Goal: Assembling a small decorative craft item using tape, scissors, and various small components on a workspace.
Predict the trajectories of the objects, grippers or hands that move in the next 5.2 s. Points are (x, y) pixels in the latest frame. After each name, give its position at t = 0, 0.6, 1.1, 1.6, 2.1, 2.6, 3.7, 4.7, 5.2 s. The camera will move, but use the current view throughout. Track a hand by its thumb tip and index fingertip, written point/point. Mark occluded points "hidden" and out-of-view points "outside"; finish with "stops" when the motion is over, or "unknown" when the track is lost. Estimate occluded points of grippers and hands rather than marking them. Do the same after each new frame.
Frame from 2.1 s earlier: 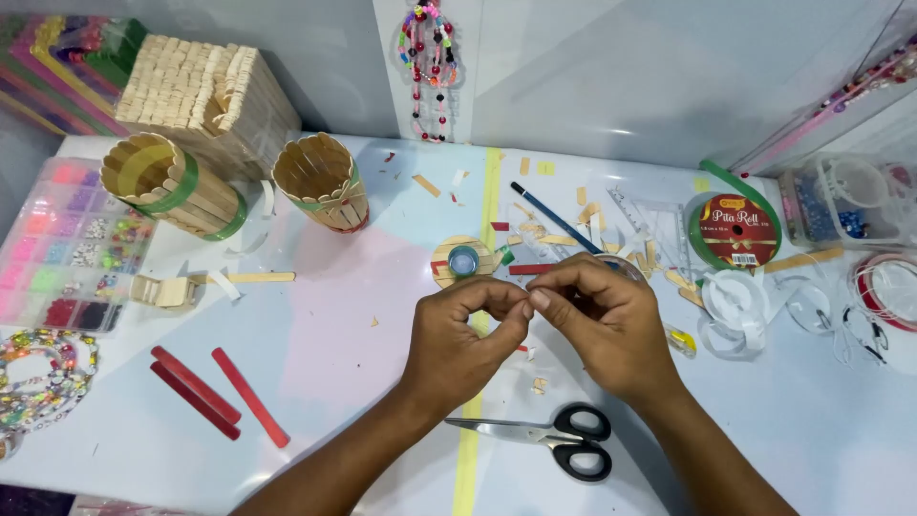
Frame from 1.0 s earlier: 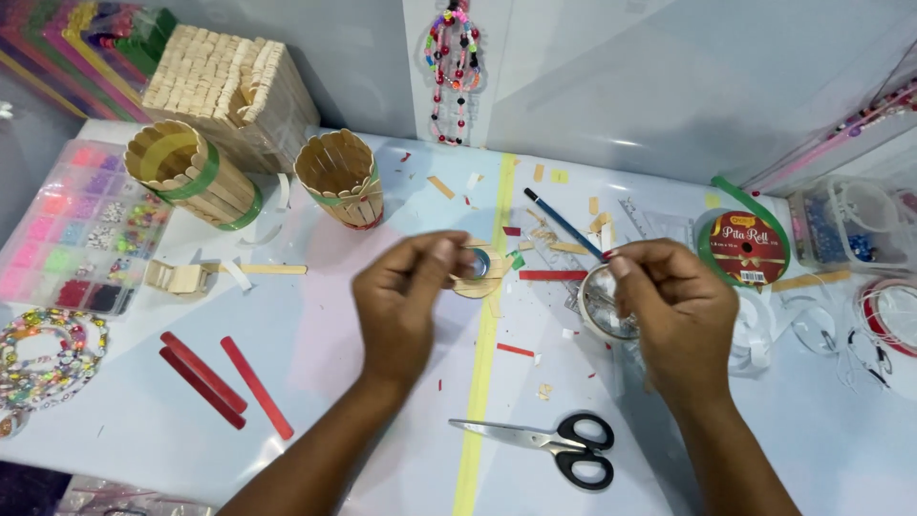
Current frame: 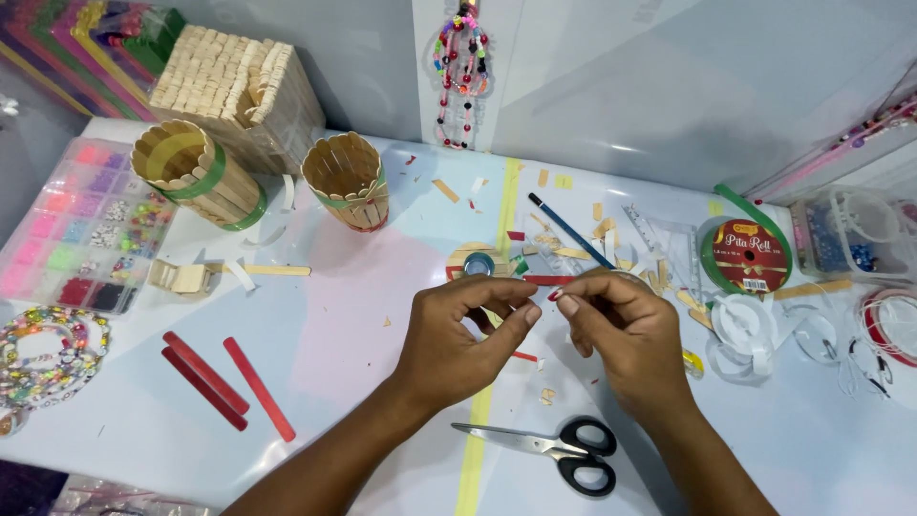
tiny red craft piece with white tape backing: (556, 295) (539, 301) (538, 308) (548, 302) (557, 316) (555, 316) (545, 302) stops
left hand: (530, 310)/(536, 284) (528, 307)/(531, 300) (528, 318)/(530, 318) (534, 307)/(538, 301) (543, 324)/(561, 315) (533, 313)/(548, 299) (537, 305)/(540, 297) stops
right hand: (568, 304)/(561, 301) (558, 309)/(546, 302) (548, 315)/(541, 310) (565, 291)/(553, 310) (562, 304)/(556, 323) (564, 308)/(557, 328) (552, 318)/(551, 301) (548, 320)/(551, 305) (553, 309)/(553, 310)

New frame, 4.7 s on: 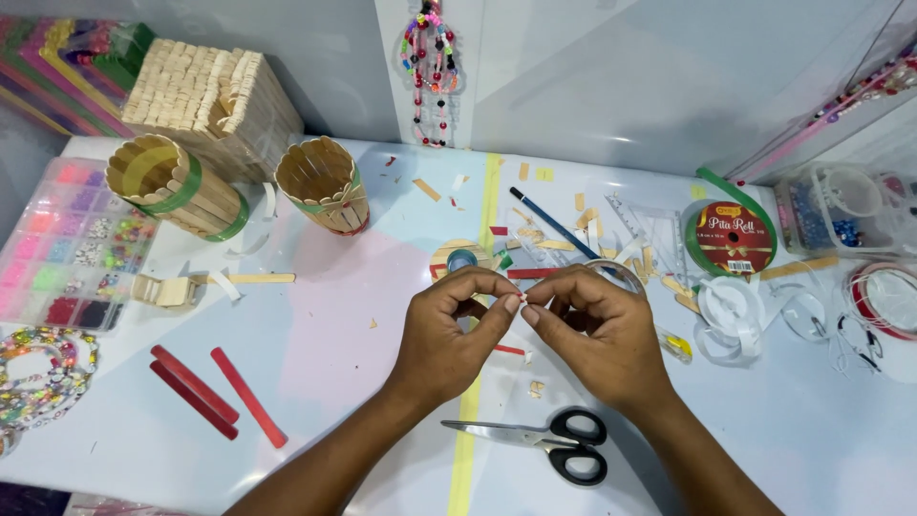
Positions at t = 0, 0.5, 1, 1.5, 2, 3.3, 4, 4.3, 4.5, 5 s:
tiny red craft piece with white tape backing: (523, 298) (527, 296) (526, 299) (525, 308) (503, 292) (508, 284) (524, 298) (499, 277) (494, 273) (475, 259)
black-handled scissors: (545, 437) (545, 437) (545, 437) (545, 437) (545, 437) (545, 437) (545, 437) (545, 437) (543, 437) (565, 406)
left hand: (512, 299)/(516, 295) (516, 298)/(522, 292) (514, 297)/(519, 287) (517, 310)/(521, 306) (503, 295)/(498, 303) (506, 295)/(508, 288) (528, 310)/(531, 296) (494, 287)/(500, 282) (485, 280)/(496, 280) (465, 265)/(479, 263)
right hand: (527, 312)/(530, 297) (533, 302)/(532, 302) (534, 308)/(533, 312) (535, 310)/(534, 308) (544, 368)/(541, 353) (555, 341)/(550, 330) (537, 301)/(532, 308) (540, 359)/(535, 359) (584, 465)/(560, 432) (600, 443)/(564, 411)

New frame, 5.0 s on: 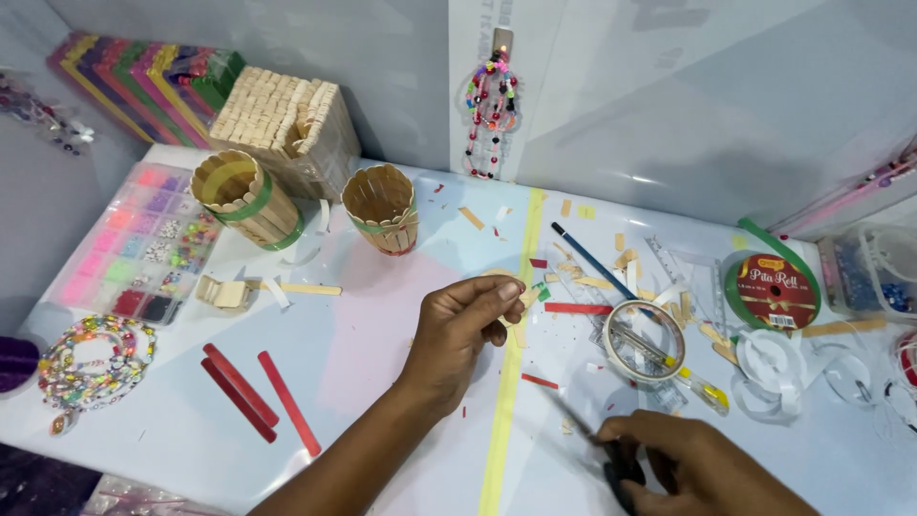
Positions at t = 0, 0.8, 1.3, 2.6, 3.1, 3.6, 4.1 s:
tiny red craft piece with white tape backing: (521, 287) (515, 286) (517, 292) (515, 290) (519, 295) (526, 305) hidden
black-handled scissors: (595, 441) (553, 349) (542, 348) (537, 345) (555, 333) (647, 291) (642, 295)
left hand: (512, 291)/(524, 291) (508, 293)/(517, 296) (512, 294)/(516, 300) (511, 292)/(517, 295) (514, 298)/(519, 287) (517, 310)/(526, 302) (490, 327)/(491, 342)
right hand: (629, 483)/(593, 447) (553, 404)/(538, 334) (540, 402)/(530, 336) (532, 390)/(532, 328) (545, 373)/(542, 316) (632, 318)/(634, 279) (625, 321)/(626, 281)

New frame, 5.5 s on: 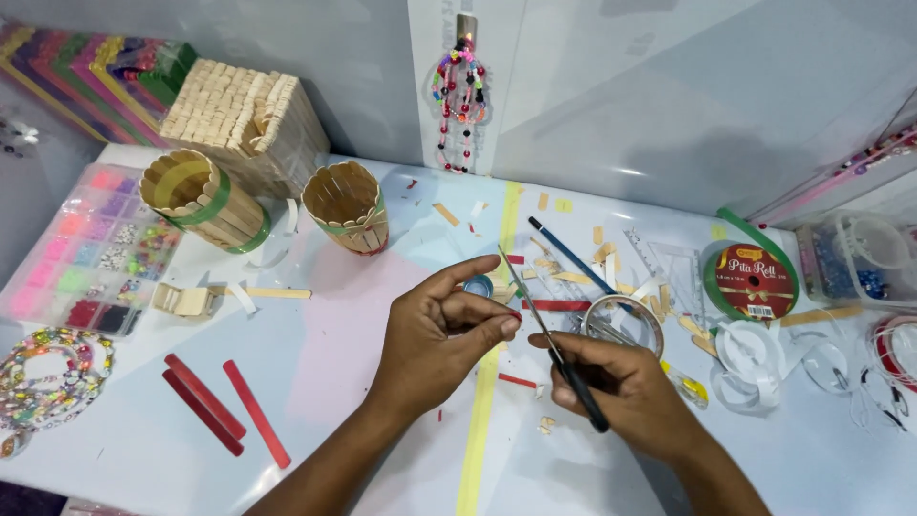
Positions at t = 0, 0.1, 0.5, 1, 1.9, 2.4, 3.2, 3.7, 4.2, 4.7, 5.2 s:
tiny red craft piece with white tape backing: (517, 318) (520, 326) (520, 328) (518, 342) (517, 349) (514, 322) (502, 300) (506, 309) (505, 306) (501, 304) (475, 283)
black-handled scissors: (553, 348) (562, 350) (558, 361) (563, 374) (564, 378) (571, 337) (531, 354) (528, 354) (525, 352) (524, 350) (560, 373)
left hand: (518, 323)/(499, 262) (519, 329)/(502, 264) (523, 333)/(472, 231) (519, 348)/(485, 247) (517, 356)/(494, 256) (508, 323)/(514, 312) (499, 307)/(500, 298) (504, 316)/(505, 306) (503, 311)/(502, 302) (500, 312)/(499, 302) (471, 285)/(469, 278)
right hand: (552, 392)/(532, 342) (563, 390)/(541, 345) (569, 404)/(537, 362) (580, 421)/(546, 372) (587, 423)/(552, 378) (569, 380)/(552, 331) (526, 395)/(509, 346) (524, 396)/(509, 347) (523, 394)/(507, 344) (519, 397)/(511, 339) (562, 430)/(558, 380)

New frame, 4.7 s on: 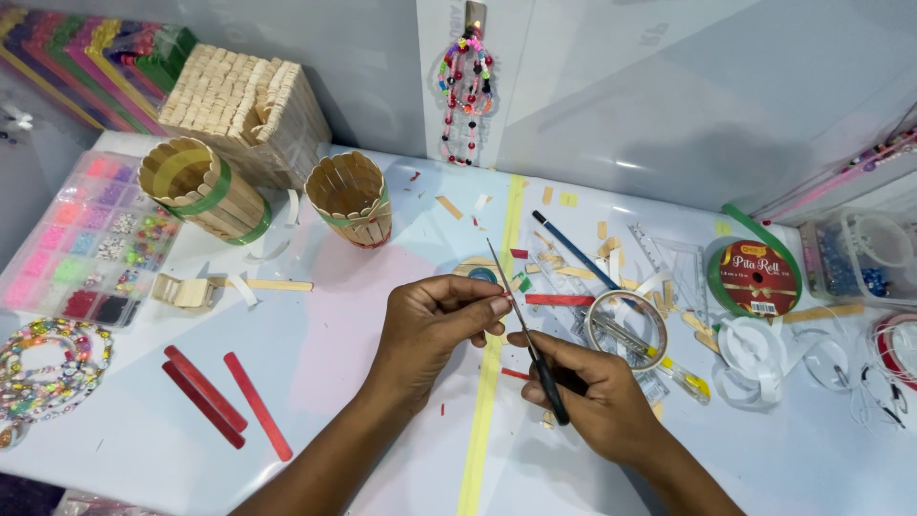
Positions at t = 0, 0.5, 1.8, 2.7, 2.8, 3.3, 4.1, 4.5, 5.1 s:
tiny red craft piece with white tape backing: (507, 298) (481, 276) (485, 280) (486, 279) (487, 281) (540, 336) (555, 355) (553, 355) (544, 338)
black-handled scissors: (530, 344) (565, 368) (555, 416) stops
thin roll of white tape: (626, 331) (626, 331) (612, 337) (582, 326) stops
yellow utility knife: (658, 358) (658, 358) hidden (691, 337) (712, 340) (647, 327) (603, 347) (600, 348) (593, 341)
left hand: (507, 306)/(505, 295) (478, 278)/(475, 271) (480, 282)/(480, 271) (481, 286)/(482, 271) (483, 287)/(483, 271) (534, 337)/(535, 295) (557, 356)/(559, 316) (554, 358)/(559, 314) (538, 337)/(537, 298)
right hand: (524, 391)/(515, 333) (566, 424)/(562, 374) (626, 342)/(621, 329) (712, 358)/(718, 346) (729, 355)/(737, 347) (600, 334)/(593, 328) (564, 356)/(567, 370) (562, 355)/(565, 369) (595, 352)/(566, 309)

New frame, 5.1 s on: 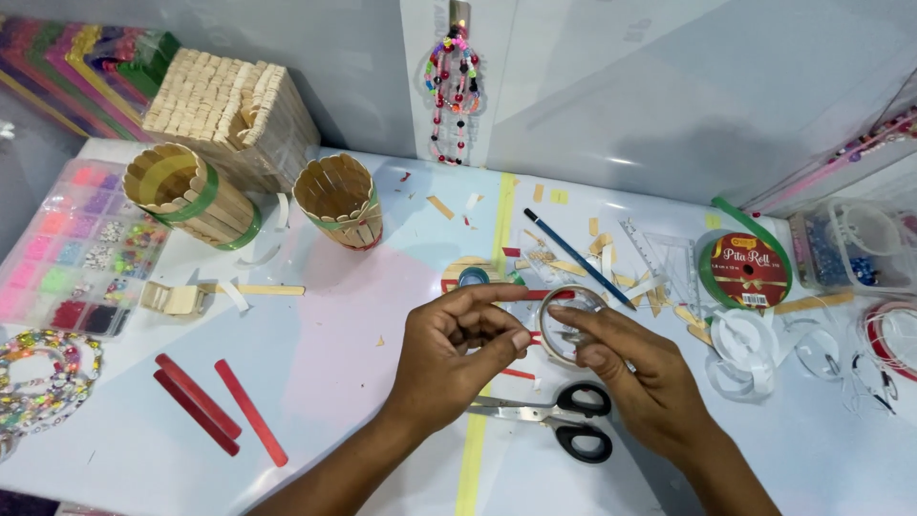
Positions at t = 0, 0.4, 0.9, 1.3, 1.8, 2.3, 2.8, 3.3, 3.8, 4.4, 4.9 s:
tiny red craft piece with white tape backing: (534, 337) (537, 349) (542, 358) (545, 360) (551, 365) (553, 368) (550, 367) (550, 366) (542, 358) (545, 364) (547, 365)
yellow utility knife: (580, 340) (572, 354) (574, 361) (574, 363) (576, 369) (577, 368) (575, 368) stops
left hand: (528, 336)/(527, 297) (531, 348)/(533, 296) (535, 353)/(537, 292) (537, 356)/(540, 293) (543, 362)/(543, 295) (543, 365)/(544, 301) (543, 363)/(542, 302) (544, 362)/(544, 307) (536, 355)/(534, 295) (540, 361)/(538, 299) (542, 361)/(537, 296)
right hand: (586, 350)/(557, 307) (582, 358)/(562, 326) (580, 365)/(563, 331) (579, 367)/(564, 334) (575, 370)/(559, 338) (578, 370)/(560, 336) (582, 372)/(564, 336) (576, 366)/(563, 332) (586, 366)/(568, 333) (582, 365)/(564, 329) (580, 367)/(559, 330)

